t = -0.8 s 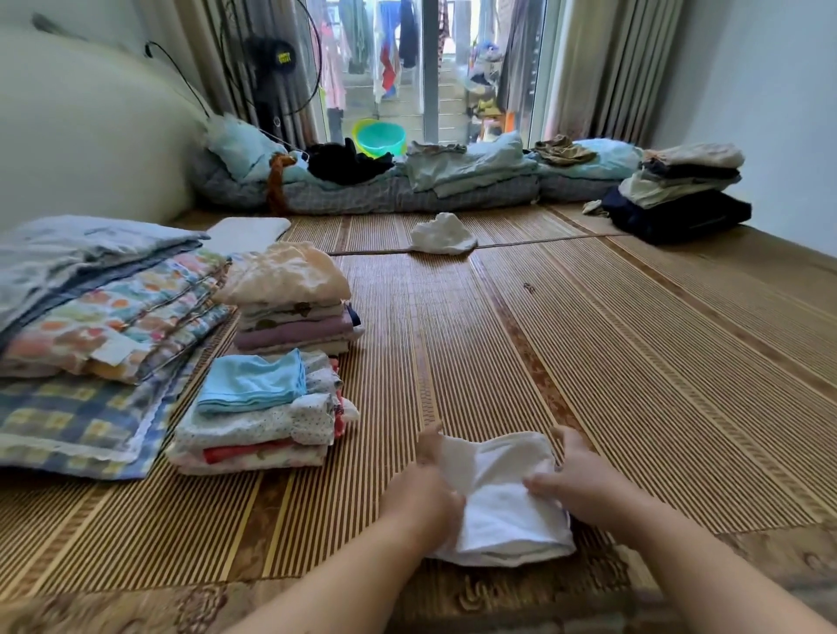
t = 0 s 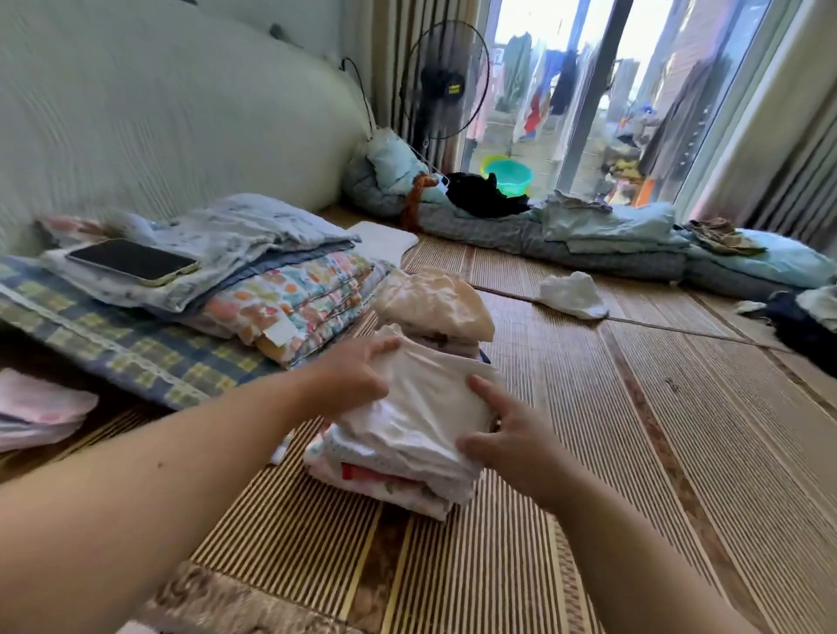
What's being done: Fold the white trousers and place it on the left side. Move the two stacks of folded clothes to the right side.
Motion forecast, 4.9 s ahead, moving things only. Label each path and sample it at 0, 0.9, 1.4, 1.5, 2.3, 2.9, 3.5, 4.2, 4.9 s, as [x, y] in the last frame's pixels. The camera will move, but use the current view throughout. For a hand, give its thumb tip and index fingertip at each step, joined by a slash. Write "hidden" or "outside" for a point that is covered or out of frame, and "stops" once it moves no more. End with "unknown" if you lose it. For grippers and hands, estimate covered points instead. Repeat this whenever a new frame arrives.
folded white trousers: [421, 405] [413, 421] [507, 396] [547, 401] [598, 438] outside outside outside outside
stack of folded clothes with dotted and red layers: [386, 476] [393, 476] [502, 521] [556, 561] [629, 477] outside hidden outside outside
left hand: [379, 386]/[404, 335] [369, 410]/[364, 388] [462, 420]/[472, 387] [508, 438]/[518, 405] [611, 400]/[606, 378] outside unknown
right hand: [453, 447]/[462, 375] [412, 422]/[414, 429] [550, 423]/[529, 429] [616, 439]/[581, 454] [667, 412]/[655, 412] outside unknown

